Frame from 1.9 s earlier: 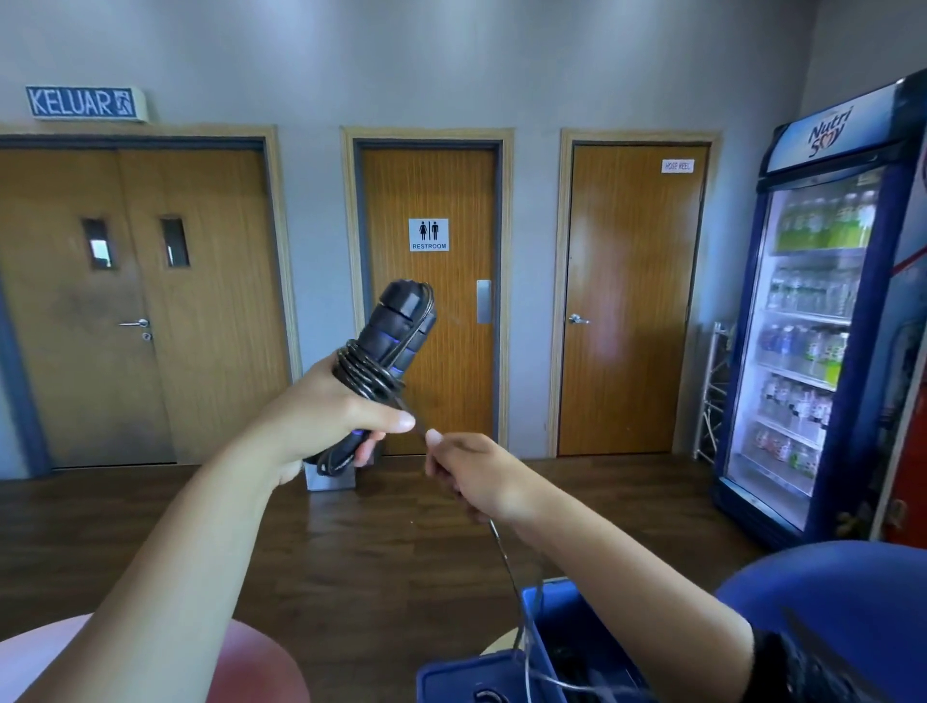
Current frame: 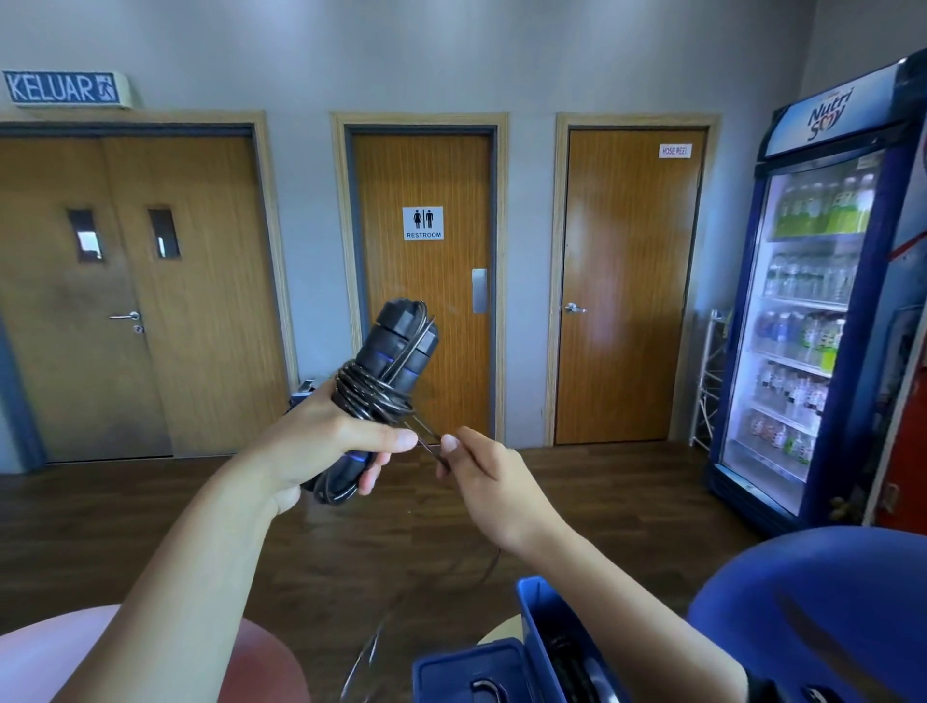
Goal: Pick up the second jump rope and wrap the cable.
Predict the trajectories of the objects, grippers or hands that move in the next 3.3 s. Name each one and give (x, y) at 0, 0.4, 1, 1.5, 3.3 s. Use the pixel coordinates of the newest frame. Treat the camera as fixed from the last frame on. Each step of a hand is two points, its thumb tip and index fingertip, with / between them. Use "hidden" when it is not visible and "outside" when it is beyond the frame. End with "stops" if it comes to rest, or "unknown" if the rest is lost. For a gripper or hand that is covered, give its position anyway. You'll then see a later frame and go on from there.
black jump rope with blue-striped handles: (372, 396) (382, 401) (454, 435) (410, 347) (453, 481)
right hand: (444, 432)/(443, 480) (443, 447)/(470, 493) (413, 376)/(470, 388) (461, 377)/(473, 453) (506, 421)/(486, 430)

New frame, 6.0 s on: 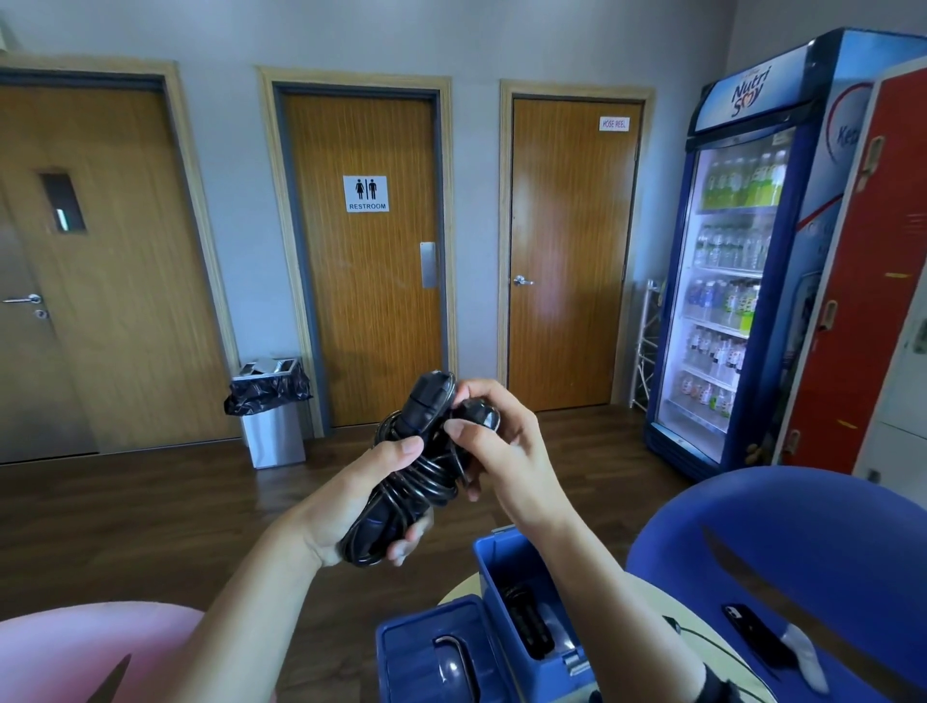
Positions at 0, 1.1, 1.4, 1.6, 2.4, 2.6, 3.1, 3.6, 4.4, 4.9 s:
black jump rope with blue-striped handles: (413, 467) (417, 455) (416, 453) (418, 457) (438, 453) (440, 446) (444, 427) (441, 429) (454, 402) (455, 399)
left hand: (420, 451)/(463, 465) (431, 432)/(457, 434) (436, 426)/(455, 431) (457, 429)/(459, 443) (488, 509)/(442, 421) (486, 515)/(443, 397) (414, 398)/(408, 386) (380, 373)/(386, 390) (398, 342)/(398, 371) (403, 338)/(401, 380)
right hand: (444, 428)/(448, 411) (440, 446)/(480, 435) (451, 424)/(454, 462) (454, 421)/(440, 463) (497, 337)/(460, 445) (444, 379)/(464, 424) (488, 375)/(485, 401) (489, 370)/(485, 404) (507, 335)/(502, 377) (509, 330)/(498, 360)

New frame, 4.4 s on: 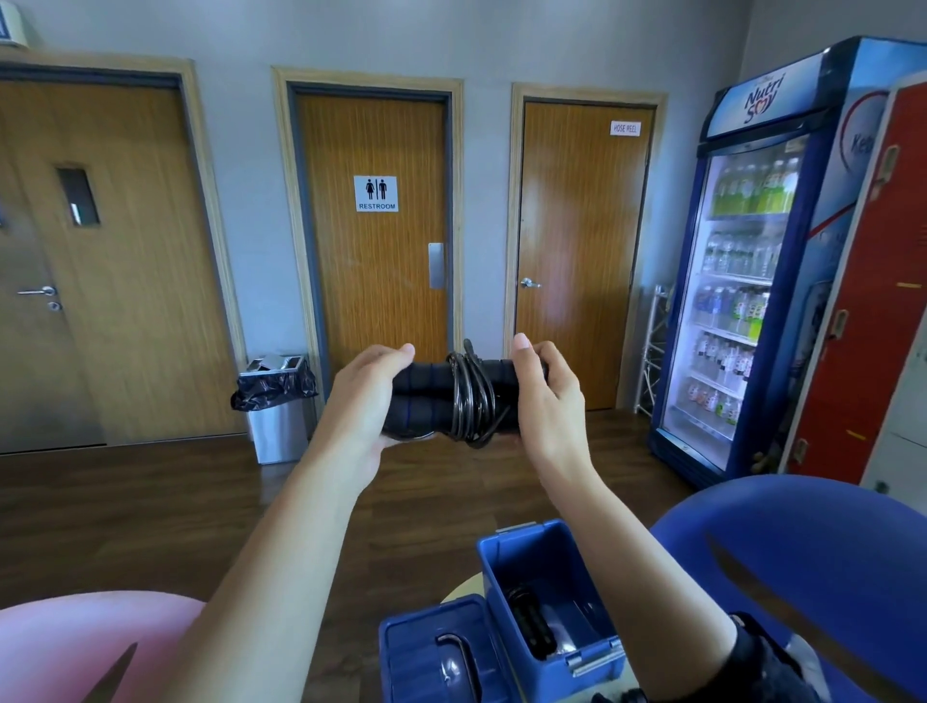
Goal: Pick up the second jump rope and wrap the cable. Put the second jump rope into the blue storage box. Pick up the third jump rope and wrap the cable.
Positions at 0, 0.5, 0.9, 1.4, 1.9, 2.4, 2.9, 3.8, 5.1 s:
black jump rope with blue-striped handles: (466, 399) (468, 396) (483, 416) (548, 456) (579, 523) (563, 588) (559, 607) (555, 608) (571, 613)
left hand: (412, 339)/(412, 367) (418, 335)/(415, 376) (435, 359)/(425, 405) (492, 436)/(507, 463) (551, 520)/(560, 530) (513, 589)/(498, 573) (525, 605)/(499, 574) (526, 604)/(500, 576) outside
right hand: (521, 334)/(514, 375) (522, 329)/(511, 359) (532, 358)/(528, 397) (563, 435)/(572, 447) (580, 503)/(576, 508) (552, 574)/(561, 548) (549, 580)/(555, 556) (553, 614)/(546, 570) outside

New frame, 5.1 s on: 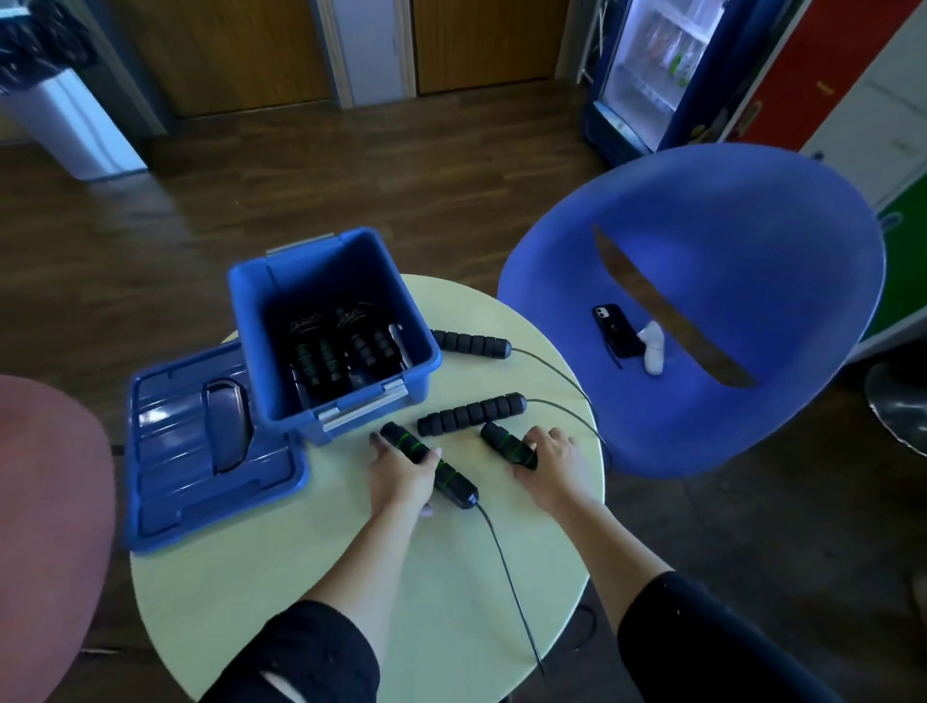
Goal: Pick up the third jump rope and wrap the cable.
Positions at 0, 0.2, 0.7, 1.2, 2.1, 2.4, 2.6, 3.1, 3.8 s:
black jump rope with green-striped handles: (466, 459) (473, 462) (499, 479) (437, 458) outside outside hidden hidden hidden
left hand: (434, 449)/(383, 438) (444, 464)/(395, 438) (489, 479)/(442, 416) (340, 360)/(346, 349) unknown
right hand: (509, 462)/(526, 441) (510, 460)/(523, 447) (496, 436)/(475, 458) (411, 514)/(394, 441) outside outside unknown

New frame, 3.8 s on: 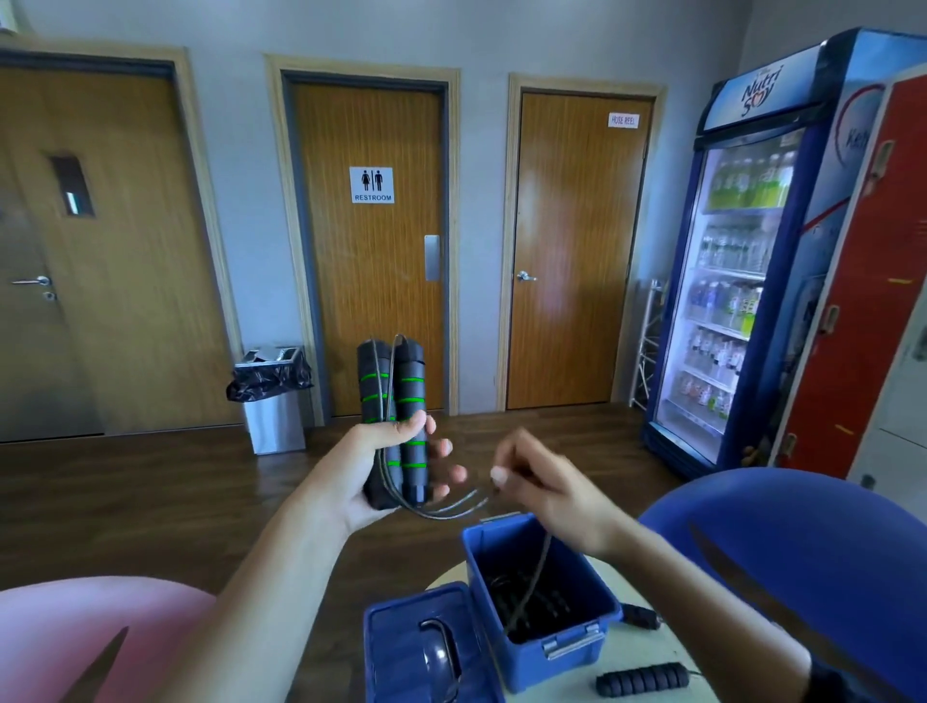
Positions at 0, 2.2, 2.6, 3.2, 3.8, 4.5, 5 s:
black jump rope with green-striped handles: (394, 422) (306, 355) (368, 426) (351, 364) (327, 374) (353, 346) (301, 327)
left hand: (437, 427)/(438, 432) (361, 384)/(336, 375) unknown
right hand: (492, 465)/(503, 479) (418, 426)/(438, 479) (341, 381)/(381, 388) (390, 354)/(409, 417) (372, 380)/(409, 410) (401, 335)/(427, 374) (406, 377)/(422, 433)

